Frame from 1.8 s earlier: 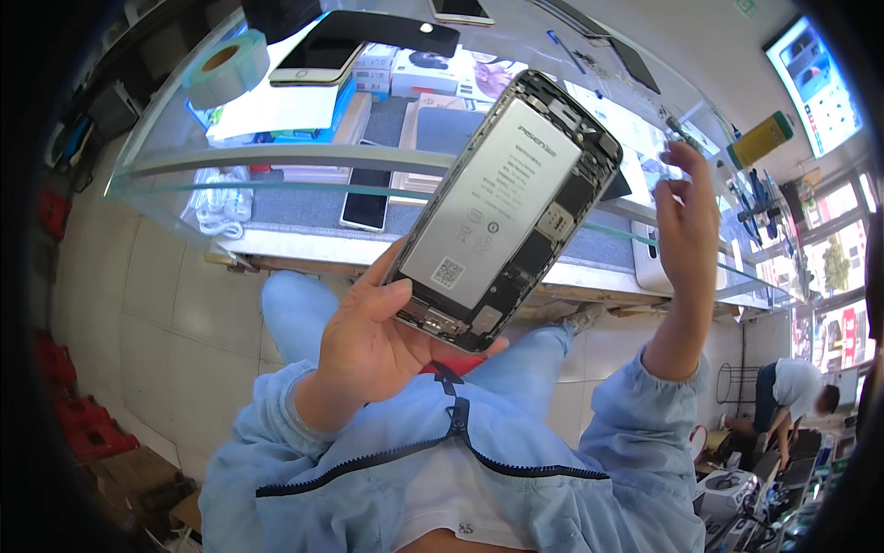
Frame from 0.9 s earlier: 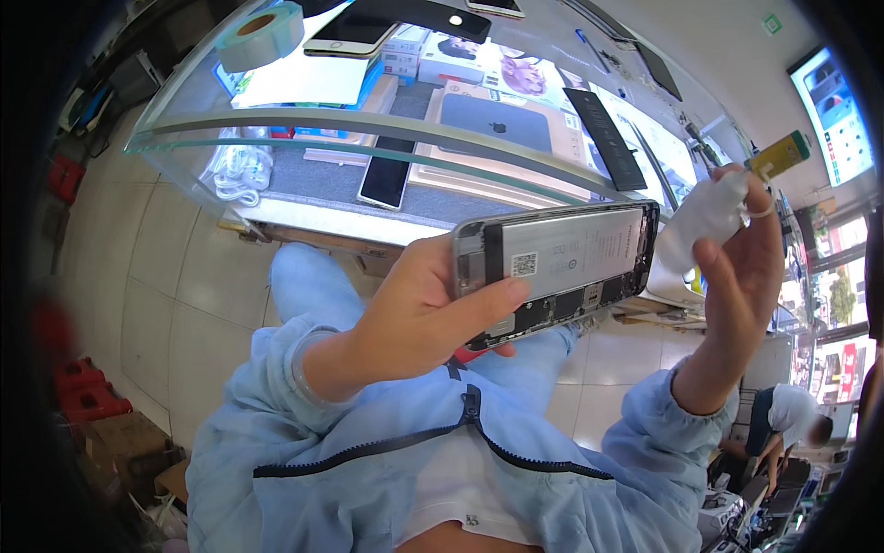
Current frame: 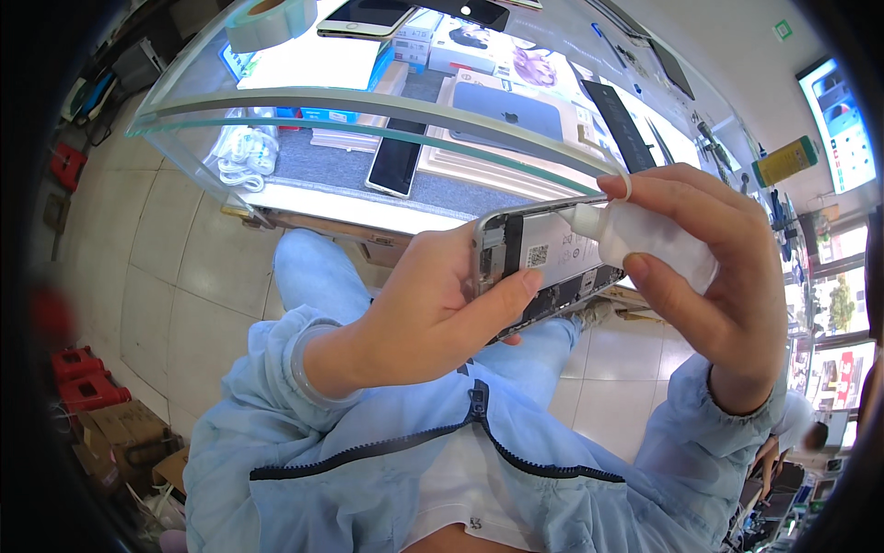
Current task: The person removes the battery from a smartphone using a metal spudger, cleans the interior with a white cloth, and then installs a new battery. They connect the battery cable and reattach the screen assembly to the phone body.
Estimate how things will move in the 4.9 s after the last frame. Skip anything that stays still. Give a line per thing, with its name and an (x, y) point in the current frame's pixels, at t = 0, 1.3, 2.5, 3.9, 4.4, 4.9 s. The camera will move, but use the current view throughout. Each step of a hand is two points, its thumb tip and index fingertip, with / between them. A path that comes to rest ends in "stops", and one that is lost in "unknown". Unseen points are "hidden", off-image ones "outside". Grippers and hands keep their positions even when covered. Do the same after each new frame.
opened smartphone body with white battery: (552, 260) (552, 279) (549, 286) (550, 159) (576, 146) (583, 145)
small white plastic squeeze bottle: (649, 242) (702, 253) (710, 267) (749, 195) stops
metal tweezers: (660, 142) (660, 142) (660, 142) hidden (561, 333) (596, 322)
left hand: (539, 280)/(549, 242) (505, 291)/(526, 250) (485, 286)/(513, 252) (439, 173)/(531, 145) (489, 167)/(570, 143) (501, 182)/(558, 138)
right hand: (648, 269)/(624, 190) (704, 264)/(688, 219) (713, 280)/(701, 231) (680, 211)/(686, 181) (524, 283)/(544, 250) (532, 287)/(544, 261)

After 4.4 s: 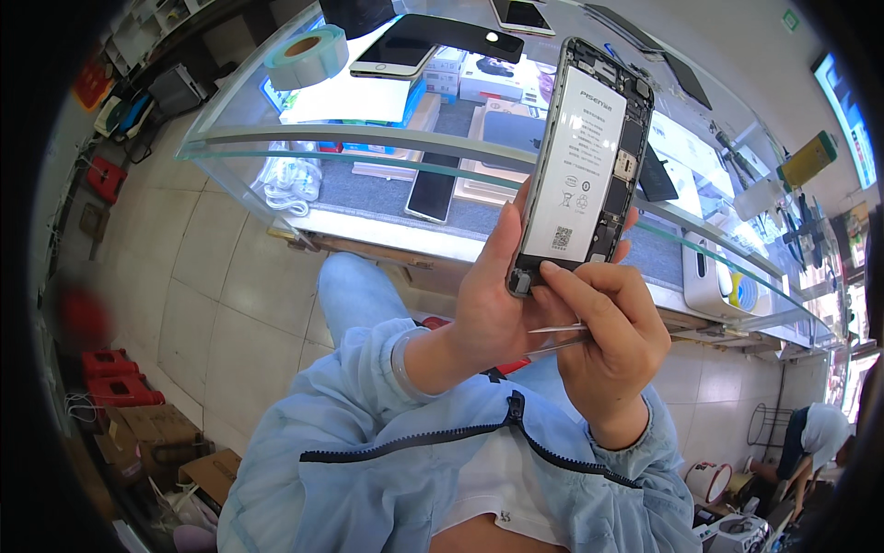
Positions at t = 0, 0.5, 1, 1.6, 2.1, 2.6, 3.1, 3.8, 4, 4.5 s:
opened smartphone body with white battery: (583, 169) (588, 167) (592, 167) (602, 164) (597, 163) (598, 163) (593, 161) (599, 167) (600, 169) (599, 186)
metal tweezers: (564, 336) (598, 327) (610, 304) (630, 305) (621, 301) (589, 316) (578, 350) (575, 367) (590, 364) (596, 296)
left hand: (505, 193)/(580, 165) (513, 206)/(569, 162) (524, 211)/(569, 158) (526, 213)/(579, 154) (526, 210)/(575, 150) (531, 209)/(577, 157) (529, 210)/(569, 151) (536, 215)/(574, 154) (541, 219)/(578, 159) (534, 206)/(582, 162)
right hand: (541, 297)/(555, 265) (550, 300)/(558, 276) (556, 299)/(568, 275) (557, 301)/(570, 278) (556, 300)/(566, 281) (571, 275)/(577, 260) (563, 278)/(572, 269) (554, 287)/(573, 274) (565, 294)/(590, 274) (613, 313)/(622, 285)

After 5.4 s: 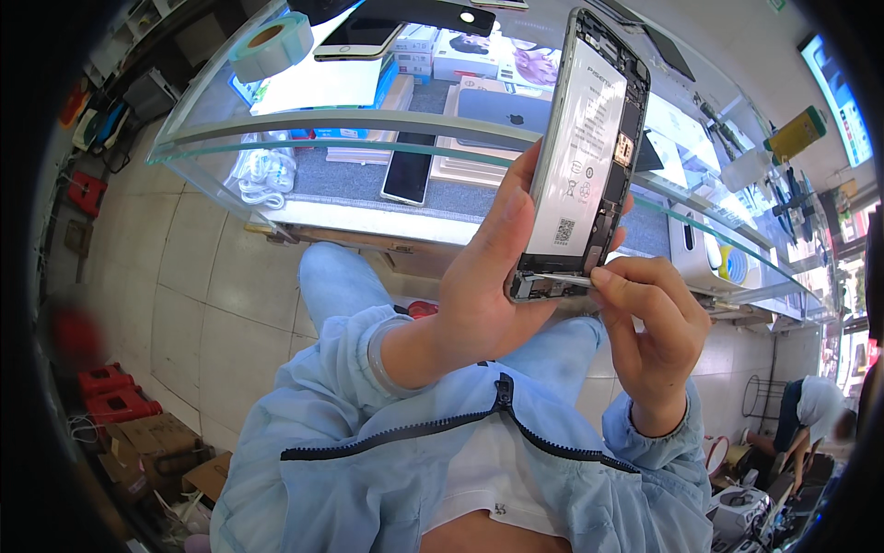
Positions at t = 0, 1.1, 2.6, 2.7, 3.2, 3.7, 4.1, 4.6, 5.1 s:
opened smartphone body with white battery: (587, 159) (599, 168) (602, 171) (604, 174) (606, 174) (600, 175) (595, 180) (569, 181) (569, 183)
metal tweezers: (572, 279) (577, 285) (572, 290) (574, 293) (578, 293) (571, 303) (577, 304) (572, 304) (554, 308)
left hand: (518, 185)/(562, 139) (519, 191)/(581, 141) (526, 199)/(588, 147) (527, 199)/(587, 147) (527, 198)/(589, 155) (522, 198)/(582, 153) (535, 214)/(573, 149) (552, 251)/(567, 143) (535, 173)/(585, 156)
right hand: (599, 292)/(599, 278) (603, 295)/(602, 272) (603, 302)/(595, 279) (601, 302)/(600, 280) (612, 310)/(615, 292) (609, 316)/(598, 298) (603, 310)/(605, 286) (589, 306)/(599, 291) (582, 328)/(582, 306)

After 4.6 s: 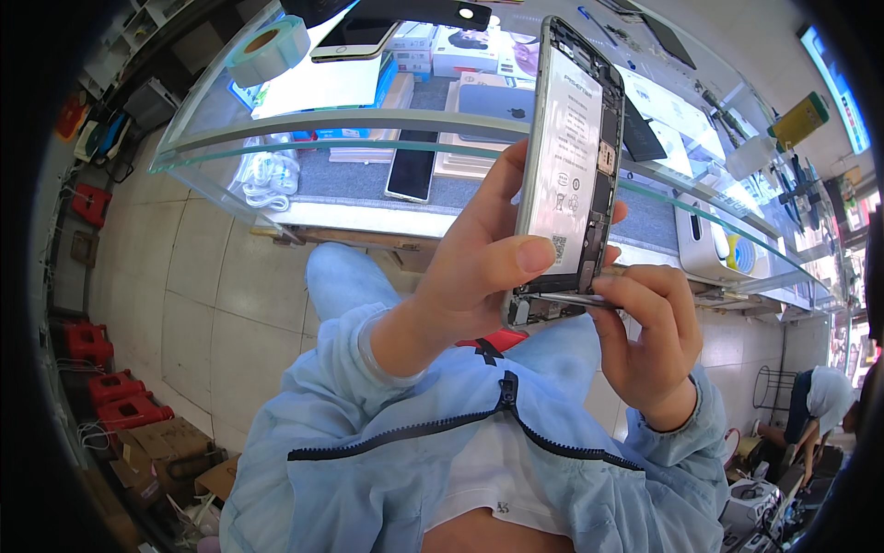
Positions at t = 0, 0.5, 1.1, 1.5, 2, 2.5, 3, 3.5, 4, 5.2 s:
opened smartphone body with white battery: (569, 173) (570, 175) (567, 169) (574, 173) (560, 158) (554, 148) (558, 153) (517, 118) (426, 32) (417, 17)
metal tweezers: (577, 299) (560, 303) (552, 293) (559, 296) (565, 288) (544, 277) (547, 304) (538, 334) (529, 345) (537, 346)
white stretchy battery adhesive strip: hidden hidden hidden hidden hidden (503, 272) (499, 288) (479, 290) (449, 251) (460, 233)
left hand: (554, 245)/(567, 135) (533, 167)/(586, 148) (512, 141)/(590, 142) (540, 154)/(589, 140) (530, 140)/(591, 130) (539, 142)/(564, 121) (527, 140)/(588, 128) (487, 90)/(552, 82) (376, 7)/outside outside
right hand: (595, 300)/(604, 284) (589, 322)/(588, 300) (595, 305)/(588, 282) (583, 322)/(588, 303) (569, 296)/(595, 283) (547, 280)/(578, 283) (541, 315)/(582, 296) (529, 338)/(578, 319) (523, 344)/(570, 331) (530, 349)/(563, 326)

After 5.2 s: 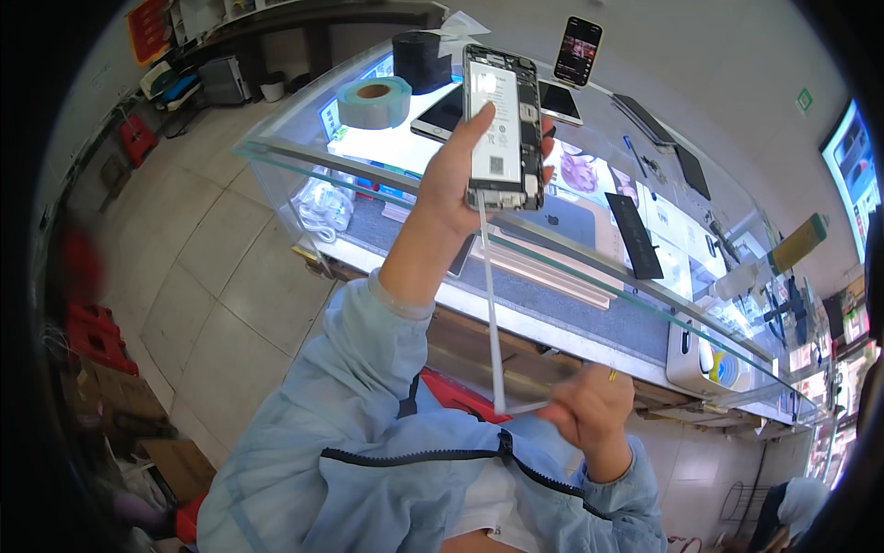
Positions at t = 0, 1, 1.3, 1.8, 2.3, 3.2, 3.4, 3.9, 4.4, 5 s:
opened smartphone body with white battery: (503, 130) (573, 222) (575, 226) (575, 231) (576, 233) (488, 156) (471, 139) (438, 93) (424, 85) (577, 243)
metal tweezers: (532, 406) (565, 319) (559, 324) (557, 319) (551, 327) (490, 420) (508, 419) (529, 431) (625, 362) (656, 333)
white stretchy battery adhesive strip: (492, 307) (522, 304) (518, 314) (516, 310) (513, 313) (461, 323) (462, 306) (468, 301) (618, 358) (648, 326)
left hand: (485, 105)/(527, 108) (542, 194)/(597, 195) (542, 192)/(601, 197) (542, 192)/(604, 205) (547, 197)/(601, 206) (457, 117)/(519, 126) (435, 98)/(499, 106) (403, 57)/(453, 65) (376, 43)/(448, 49) (499, 193)/(613, 221)
right hand: (526, 408)/(555, 394) (575, 335)/(583, 312) (572, 334)/(579, 312) (581, 329)/(583, 313) (568, 343)/(576, 323) (506, 410)/(530, 407) (512, 418)/(537, 413) (534, 432)/(557, 421) (629, 365)/(629, 366) (638, 330)/(637, 321)

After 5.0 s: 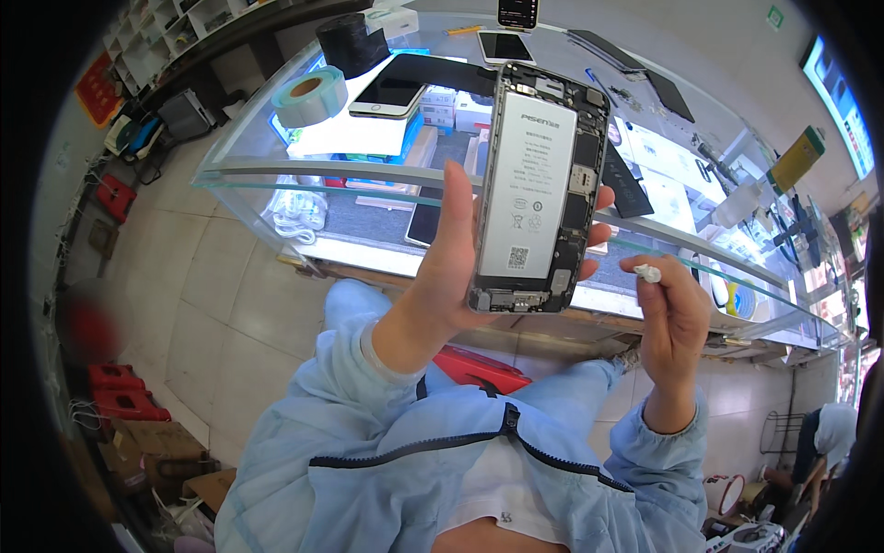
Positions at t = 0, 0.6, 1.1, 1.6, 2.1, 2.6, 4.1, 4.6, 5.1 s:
opened smartphone body with white battery: (540, 191) (549, 226) (523, 225) (532, 233) (558, 259) (566, 269) (518, 211) stops
metal tweezers: (656, 279) hidden hidden hidden hidden hidden (547, 324) (565, 335) (565, 343)
left hand: (437, 154)/(581, 159) (451, 189)/(585, 201) (426, 197)/(568, 203) (444, 225)/(554, 202) (511, 272)/(577, 236) (536, 267)/(588, 244) (464, 199)/(547, 177) (477, 204)/(548, 174) (504, 209)/(536, 168)
right hand: (636, 278)/(633, 268) (715, 132)/(711, 127) (668, 117)/(672, 116) (579, 236)/(578, 186) (599, 213)/(602, 196) (616, 206)/(622, 201) (539, 321)/(538, 307) (548, 324)/(546, 305) (546, 318)/(541, 303)

